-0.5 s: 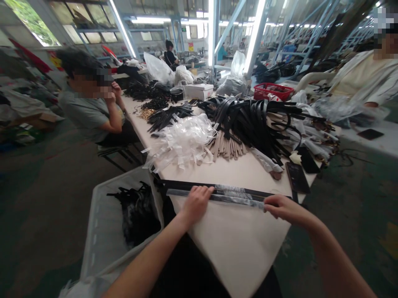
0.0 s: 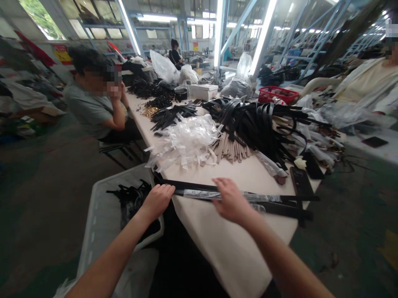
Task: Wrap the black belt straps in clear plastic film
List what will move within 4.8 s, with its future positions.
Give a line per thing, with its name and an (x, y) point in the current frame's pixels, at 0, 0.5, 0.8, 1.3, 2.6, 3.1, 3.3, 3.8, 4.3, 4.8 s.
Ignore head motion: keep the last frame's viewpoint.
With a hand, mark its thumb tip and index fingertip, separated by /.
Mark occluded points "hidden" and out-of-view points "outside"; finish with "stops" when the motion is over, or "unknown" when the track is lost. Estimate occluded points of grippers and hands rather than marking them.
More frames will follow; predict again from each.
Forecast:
black belt strap: (240, 196) (219, 197) (226, 200) (232, 193) hidden hidden hidden hidden hidden hidden
clear plastic sleeve: (233, 196) (235, 198) (244, 203) (247, 195) hidden hidden hidden hidden hidden hidden
black belt strap: hidden hidden hidden hidden (258, 156) (257, 170) (256, 177) (255, 200) (248, 212) (255, 208)
clear plastic sleeve: hidden hidden hidden hidden hidden (203, 145) (205, 139) (225, 180) (221, 217) (208, 175)
right hand: (218, 197)/(216, 180) (241, 200)/(236, 192) (273, 204)/(268, 201) (262, 187)/(259, 184) (271, 169)/(265, 165) unknown

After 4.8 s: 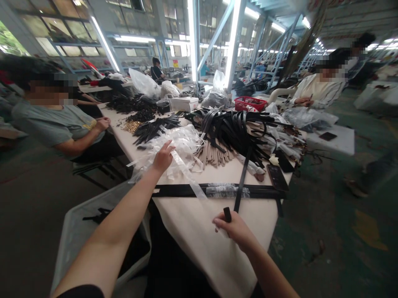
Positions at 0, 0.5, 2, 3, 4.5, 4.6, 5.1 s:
black belt strap: (237, 207) (239, 208) (239, 218) (242, 215) (249, 219) (246, 218) (239, 226)
clear plastic sleeve: (193, 182) (203, 198) (202, 192) (200, 196) (198, 197) (195, 195) (193, 192)
left hand: (171, 155)/(177, 148) (197, 194)/(196, 201) (209, 204)/(210, 208) (208, 210)/(209, 216) (212, 214)/(213, 221) (208, 213)/(209, 220) (212, 213)/(212, 219)
right hand: (215, 221)/(215, 225) (213, 215)/(215, 223) (217, 214)/(212, 222) (218, 218)/(219, 229) (219, 219)/(219, 229) (222, 224)/(223, 229) (230, 224)/(232, 234)

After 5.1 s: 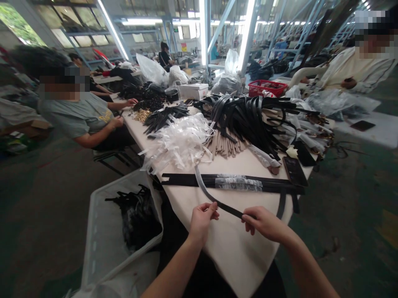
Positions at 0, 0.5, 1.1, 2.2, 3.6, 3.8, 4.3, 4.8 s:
black belt strap: (249, 219) (246, 215) (230, 206) (228, 205) (233, 203) (229, 200) (228, 199) (223, 194)
clear plastic sleeve: (200, 181) (191, 190) (187, 192) (193, 195) (204, 197) (222, 199) (221, 198) (230, 195)
left hand: (220, 204)/(220, 210) (230, 218)/(228, 204) (231, 201)/(227, 204) (229, 210)/(230, 204) (232, 208)/(236, 199) (201, 198)/(204, 188) (176, 198)/(173, 196) (166, 190)/(162, 191)
right hand: (239, 216)/(241, 226) (247, 213)/(253, 222) (243, 210)/(244, 217) (237, 210)/(240, 217) (244, 207)/(248, 213) (258, 202)/(259, 203) (178, 201)/(178, 194) (239, 199)/(234, 194)

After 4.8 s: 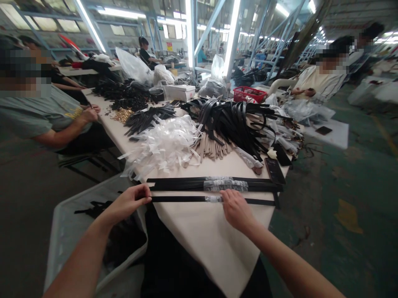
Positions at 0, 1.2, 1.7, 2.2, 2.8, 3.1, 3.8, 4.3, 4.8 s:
black belt strap: (213, 199) (208, 186) hidden hidden hidden hidden hidden hidden hidden
clear plastic sleeve: (219, 199) (221, 186) hidden hidden hidden hidden hidden hidden hidden
black belt strap: hidden (218, 137) (218, 162) (216, 215) (222, 262) (224, 270) (228, 276) stops
clear plastic sleeve: hidden hidden (154, 159) (163, 165) (172, 172) (173, 176) (166, 181) stops
left hand: (152, 199)/(147, 199) (187, 183)/(187, 178) (158, 162)/(155, 166) (172, 169)/(171, 170) (197, 189)/(196, 194) (195, 191)/(196, 197) (196, 195)/(196, 201) stops
right hand: (228, 202)/(223, 198) (225, 142)/(224, 140) unknown

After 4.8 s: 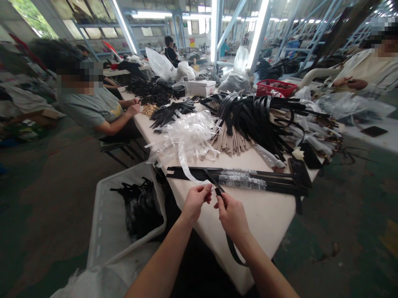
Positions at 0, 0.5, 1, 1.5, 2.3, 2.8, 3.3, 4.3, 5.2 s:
black belt strap: (239, 262) (244, 263) (241, 251) (249, 221) (257, 220) (260, 215) (246, 212) (236, 206) (228, 198)
clear plastic sleeve: (186, 170) (193, 169) (190, 175) (197, 177) (203, 176) (203, 182) (196, 188) (204, 193) (225, 198)
left hand: (212, 185)/(212, 192) (214, 190)/(215, 198) (207, 185)/(208, 192) (215, 194)/(214, 202) (220, 193)/(223, 205) (238, 219)/(234, 208) (235, 207)/(235, 204) (238, 212)/(241, 201) (166, 181)/(163, 179)
right hand: (219, 198)/(216, 202) (214, 198)/(211, 206) (220, 217)/(219, 216) (229, 209)/(229, 216) (239, 209)/(242, 221) (248, 212)/(252, 224) (247, 213)/(250, 223) (244, 207)/(247, 216) (188, 187)/(189, 187)

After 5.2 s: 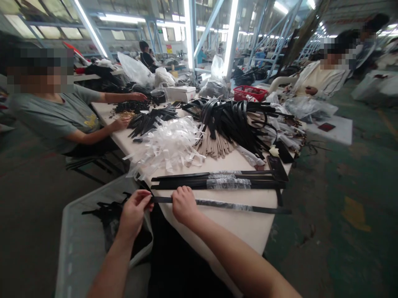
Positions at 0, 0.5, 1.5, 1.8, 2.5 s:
black belt strap: (218, 204) (203, 190) (215, 194) hidden hidden
clear plastic sleeve: (215, 204) (230, 192) (226, 195) hidden hidden
left hand: (151, 197)/(147, 195) (139, 190)/(135, 188) (202, 193)/(202, 178) unknown
right hand: (176, 199)/(177, 199) (249, 194)/(245, 193) (242, 193)/(244, 174) unknown

